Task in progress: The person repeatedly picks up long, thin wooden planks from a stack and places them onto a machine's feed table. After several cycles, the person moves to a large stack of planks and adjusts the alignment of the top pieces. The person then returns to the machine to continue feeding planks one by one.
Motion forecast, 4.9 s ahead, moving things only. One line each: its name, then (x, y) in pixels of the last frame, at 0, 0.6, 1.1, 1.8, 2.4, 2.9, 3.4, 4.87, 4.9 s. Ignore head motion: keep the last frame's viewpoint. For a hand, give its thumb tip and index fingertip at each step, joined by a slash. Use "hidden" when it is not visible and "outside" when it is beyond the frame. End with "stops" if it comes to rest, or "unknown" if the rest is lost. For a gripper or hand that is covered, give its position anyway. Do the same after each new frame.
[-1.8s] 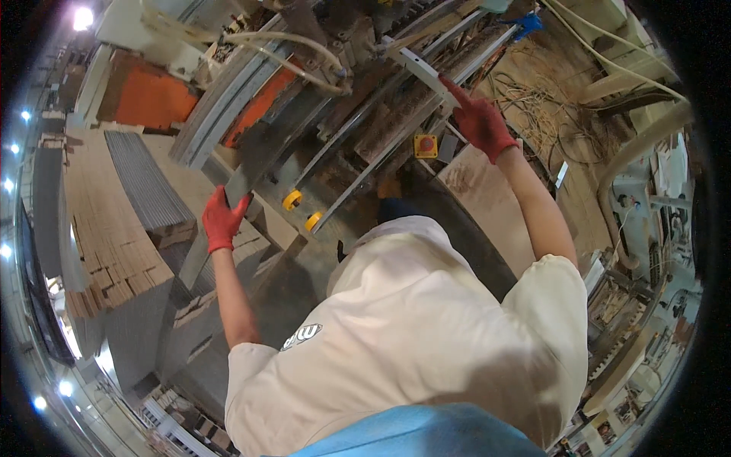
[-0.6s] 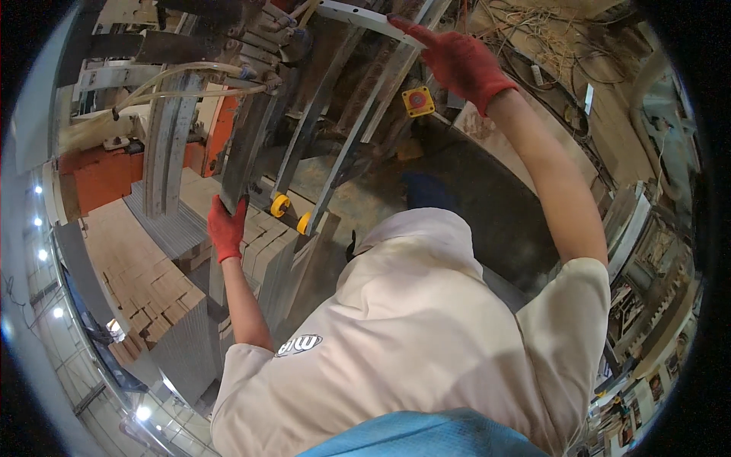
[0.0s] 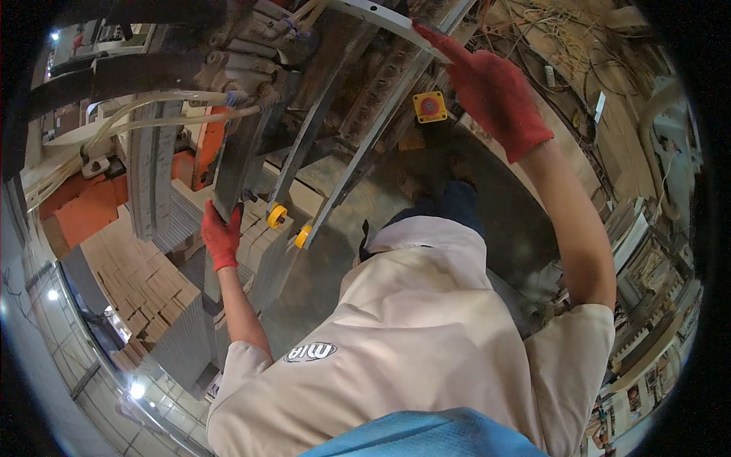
long grey wooden plank: (234, 171) (234, 175) (237, 174) (236, 172) (288, 251) (388, 345) (422, 354) (508, 348) (507, 348)
short white push board: (394, 23) (393, 21) (389, 23) (405, 33) (398, 92) (402, 117) stops
left hand: (238, 205)/(221, 203) (238, 205)/(221, 203) (243, 199)/(221, 197) (246, 192)/(223, 183) (294, 295)/(268, 292) (412, 362)/(394, 375) (497, 317)/(502, 326) (533, 324)/(546, 318) (532, 324)/(545, 317)
right hand: (463, 76)/(425, 28) (459, 75)/(426, 27) (463, 66)/(419, 24) (462, 58)/(432, 15) (431, 121)/(423, 80) (388, 319)/(358, 316) (354, 317)/(326, 316) (352, 259)/(332, 258) (353, 259)/(333, 258)

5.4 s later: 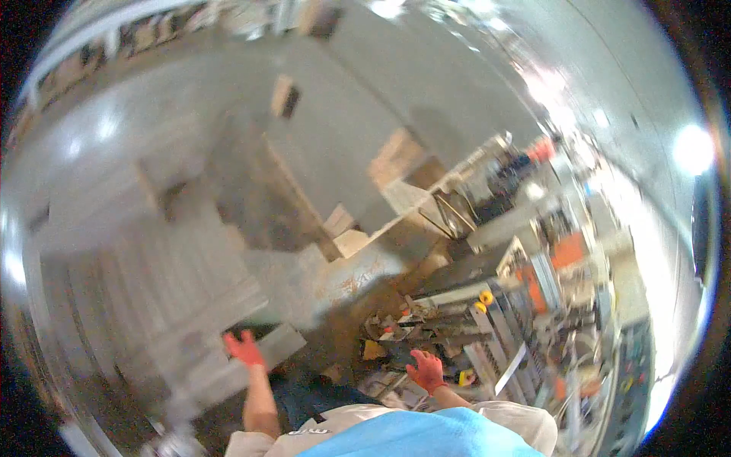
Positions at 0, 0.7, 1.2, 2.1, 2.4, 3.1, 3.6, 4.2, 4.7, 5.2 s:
long grey wooden plank: hidden (510, 93) (538, 114) (523, 280) (487, 288) (476, 286) (487, 274) stops
short white push board: (511, 369) (511, 369) (511, 369) (511, 370) (493, 380) (504, 396) (508, 382) (507, 381) (512, 376) (513, 378)
left hand: (246, 332)/(232, 327) (534, 133)/(522, 116) (546, 152)/(543, 156) (499, 264)/(508, 249) (471, 274)/(487, 261) (462, 268)/(474, 262) (476, 270)/(482, 262) stops
right hand: (409, 369)/(414, 355) (388, 390)/(390, 388) (410, 383)/(408, 380) (490, 389)/(501, 388) (481, 383)/(482, 384) (479, 409)/(490, 409) (497, 392)/(512, 385) (495, 390)/(505, 382) (496, 389)/(511, 379) (501, 391)/(517, 380)

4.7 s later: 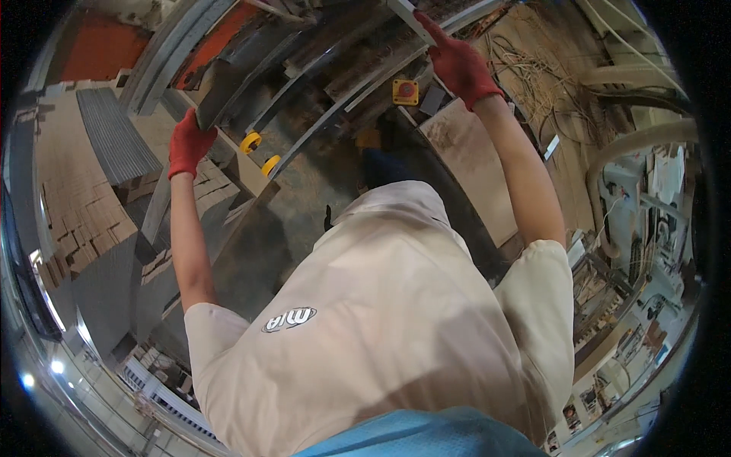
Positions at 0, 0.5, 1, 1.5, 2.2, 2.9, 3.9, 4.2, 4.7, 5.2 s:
long grey wooden plank: (219, 94) (222, 91) (220, 91) (222, 91) (225, 91) (218, 91) (236, 142) (268, 231) (362, 326) (391, 371)
short white push board: (412, 18) (415, 24) (415, 23) (415, 23) (413, 23) (386, 11) (396, 55) (397, 52) (381, 28) (381, 28)
left hand: (212, 124)/(203, 114) (212, 126)/(202, 113) (211, 123)/(199, 111) (213, 124)/(200, 113) (212, 126)/(199, 114) (210, 127)/(197, 117) (225, 189)/(207, 176) (256, 276)/(238, 281) (349, 364)/(359, 383) (400, 388)/(407, 400)
right hand: (435, 49)/(420, 16) (441, 51)/(425, 11) (438, 45)/(426, 6) (438, 48)/(428, 10) (437, 49)/(428, 12) (432, 50)/(416, 10) (418, 86)/(414, 56) (418, 76)/(423, 47) (337, 153)/(318, 148) (350, 331)/(336, 324)

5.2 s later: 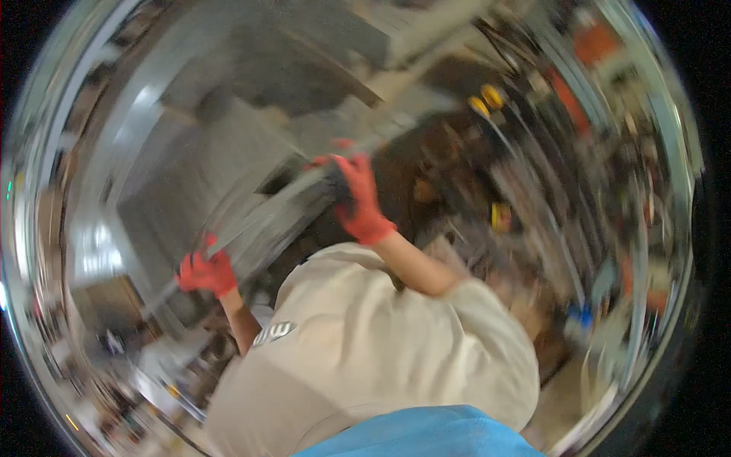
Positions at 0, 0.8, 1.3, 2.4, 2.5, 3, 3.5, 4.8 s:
long grey wooden plank: (257, 217) (191, 262) (166, 274) hidden hidden hidden hidden hidden
short white push board: (488, 212) (488, 212) (488, 212) (488, 212) (411, 238) (403, 234) (366, 209) (464, 222)
left hand: (208, 239)/(196, 251) (230, 305)/(223, 313) (199, 292)/(192, 303) (310, 211)/(295, 193) (308, 211)/(293, 192) (304, 212)/(292, 192) (343, 196)/(346, 190) (473, 199)/(472, 176)
right hand: (342, 158)/(339, 145) (267, 251)/(269, 246) (347, 254)/(349, 246) (388, 243)/(387, 244) (388, 244)/(395, 244) (388, 237)/(389, 238) (367, 247)/(356, 233) (467, 262)/(433, 243)

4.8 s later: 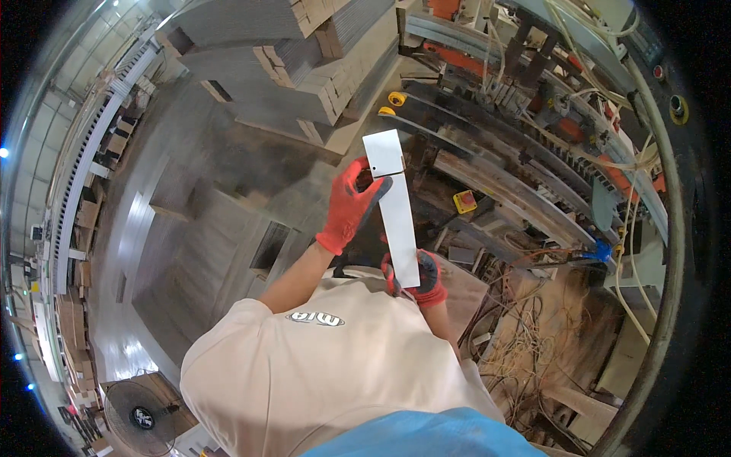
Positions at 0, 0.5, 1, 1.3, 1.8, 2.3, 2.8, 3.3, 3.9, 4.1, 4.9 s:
long grey wooden plank: hidden hidden outside outside outside outside outside (272, 17) (352, 103) (370, 112) (411, 81)
short white push board: (395, 208) (416, 185) (449, 106) (419, 88) (421, 86) (438, 99) (439, 112) (489, 127) (511, 236) (515, 228) (509, 156)
left hand: (385, 180)/(378, 163) (408, 163)/(410, 142) outside outside outside outside outside (296, 50)/(297, 41) (330, 98)/(332, 82) (336, 103)/(347, 85) (380, 75)/(388, 65)
right hand: (422, 248)/(384, 243) (432, 228)/(413, 217) (448, 167)/(448, 150) (428, 148)/(426, 135) (433, 145)/(429, 136) (440, 158)/(439, 144) (444, 170)/(440, 156) (453, 183)/(463, 169) (501, 258)/(512, 257) (498, 270)/(510, 272) (506, 193)/(529, 178)

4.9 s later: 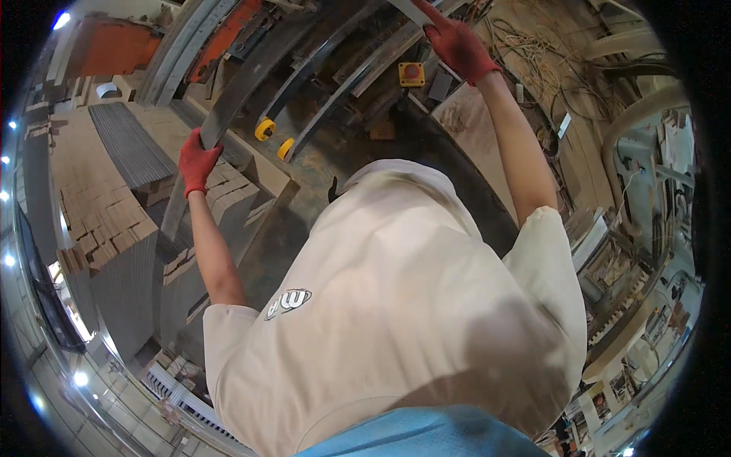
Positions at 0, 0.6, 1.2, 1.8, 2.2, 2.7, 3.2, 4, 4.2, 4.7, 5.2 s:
long grey wooden plank: (232, 103) (228, 105) (230, 104) (228, 102) (235, 107) (234, 120) (232, 117) (226, 113) (225, 113) (224, 124) (284, 211)
short white push board: (415, 14) (413, 6) outside (404, 2) outside outside outside outside outside outside (395, 34)
left hand: (218, 143)/(205, 130) (219, 144)/(206, 133) (217, 145)/(203, 134) (214, 146)/(201, 136) (218, 147)/(203, 138) (225, 153)/(206, 138) (222, 151)/(206, 140) (219, 147)/(204, 137) (219, 146)/(204, 135) (219, 157)/(203, 145) (290, 274)/(266, 272)
right hand: (434, 31)/outside (431, 13)/outside (426, 20)/outside (421, 20)/outside (424, 24)/outside (426, 27)/outside (427, 25)/outside (421, 24)/outside (416, 19)/outside (424, 18)/outside (399, 39)/(393, 12)

